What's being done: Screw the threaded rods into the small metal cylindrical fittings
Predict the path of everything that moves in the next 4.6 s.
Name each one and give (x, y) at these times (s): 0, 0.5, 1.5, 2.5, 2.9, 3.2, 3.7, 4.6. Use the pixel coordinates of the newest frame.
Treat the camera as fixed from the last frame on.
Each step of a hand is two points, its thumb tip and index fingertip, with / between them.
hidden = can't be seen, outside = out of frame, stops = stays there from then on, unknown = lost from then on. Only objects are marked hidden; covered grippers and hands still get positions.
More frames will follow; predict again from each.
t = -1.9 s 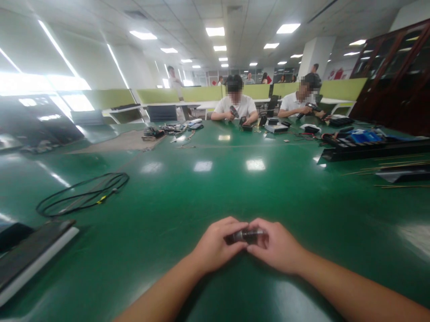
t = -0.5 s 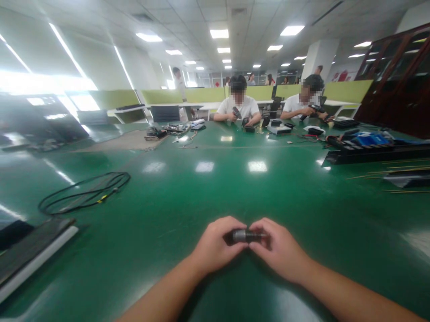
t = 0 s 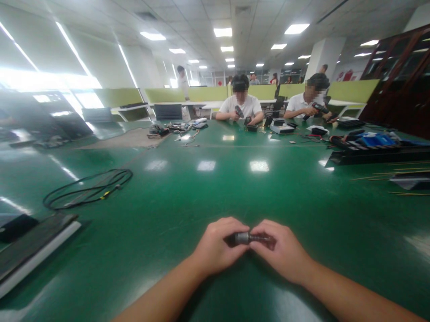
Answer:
metal cylindrical fitting with threaded rod: (247, 238) (248, 238) (248, 239) (244, 234) (243, 234) (243, 232) (242, 231) (241, 229)
left hand: (249, 245)/(251, 234) (249, 245)/(252, 233) (249, 246)/(250, 233) (247, 242)/(247, 227) (246, 241)/(245, 227) (246, 240)/(245, 227) (245, 238)/(245, 225) (244, 235)/(243, 223)
right hand: (252, 243)/(251, 243) (253, 242)/(252, 243) (255, 243)/(256, 244) (256, 238)/(258, 238) (256, 237)/(258, 236) (258, 236)/(258, 234) (258, 235)/(258, 232) (258, 233)/(259, 231)

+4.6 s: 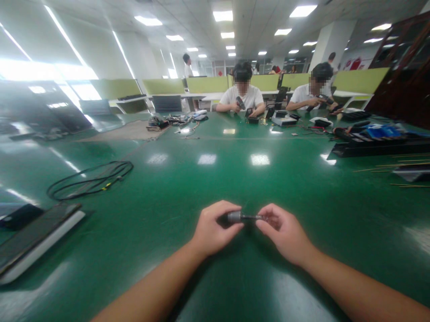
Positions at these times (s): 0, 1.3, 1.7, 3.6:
metal cylindrical fitting with threaded rod: (240, 217) (239, 215) (235, 212) outside
left hand: (243, 224)/(242, 212) (241, 222)/(241, 210) (240, 218)/(238, 207) (187, 274)/(193, 240)
right hand: (257, 222)/(258, 220) (258, 219)/(260, 219) (262, 212)/(263, 220) (250, 227)/(253, 233)

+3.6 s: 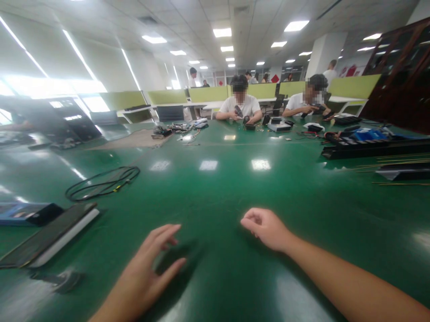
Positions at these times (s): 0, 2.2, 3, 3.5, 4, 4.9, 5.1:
metal cylindrical fitting with threaded rod: (60, 281) hidden (233, 220) (233, 220) (237, 217) stops
right hand: (242, 220)/(245, 227) (239, 242)/(240, 241) (246, 234)/(247, 229) (247, 235)/(245, 229) (248, 230)/(243, 222) (249, 226)/(242, 223) (248, 227)/(242, 223)

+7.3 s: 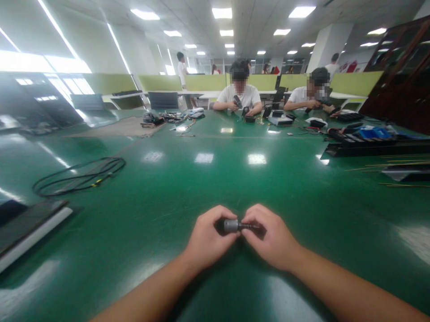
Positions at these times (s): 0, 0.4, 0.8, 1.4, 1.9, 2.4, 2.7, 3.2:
metal cylindrical fitting with threaded rod: (237, 225) (236, 225) (237, 224) (235, 223) (233, 221) (231, 218) (229, 217) (227, 215)
left hand: (238, 231)/(236, 222) (238, 230)/(235, 222) (238, 230)/(235, 222) (237, 228)/(234, 221) (235, 226)/(231, 218) (232, 224)/(229, 217) (231, 223)/(228, 214) (230, 221)/(226, 212)
right hand: (249, 231)/(244, 229) (249, 231)/(244, 229) (249, 230)/(245, 229) (247, 228)/(245, 226) (247, 225)/(246, 225) (248, 222)/(247, 224) stops

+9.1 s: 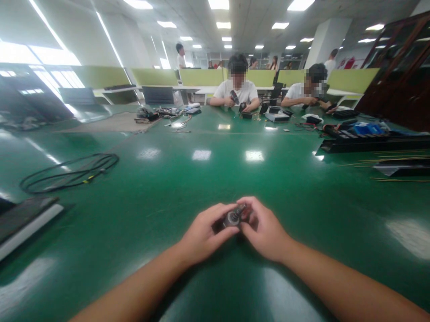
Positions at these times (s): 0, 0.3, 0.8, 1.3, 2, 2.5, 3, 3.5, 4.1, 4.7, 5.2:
left hand: (237, 230)/(239, 209) (235, 228)/(233, 216) (234, 225)/(236, 213) (235, 227)/(235, 214) (233, 226)/(235, 220) (233, 226)/(235, 219) (234, 225)/(234, 219) (234, 224)/(234, 219) (233, 224)/(233, 218) (231, 223)/(231, 216) (229, 221)/(229, 213)
right hand: (244, 225)/(236, 206) (245, 224)/(240, 203) (245, 226)/(238, 209) (244, 226)/(239, 217) (242, 228)/(238, 222) (241, 224)/(237, 221) (241, 225)/(238, 222) (241, 225)/(239, 222) (240, 224)/(240, 222) (241, 222)/(240, 220) (241, 219)/(241, 218)

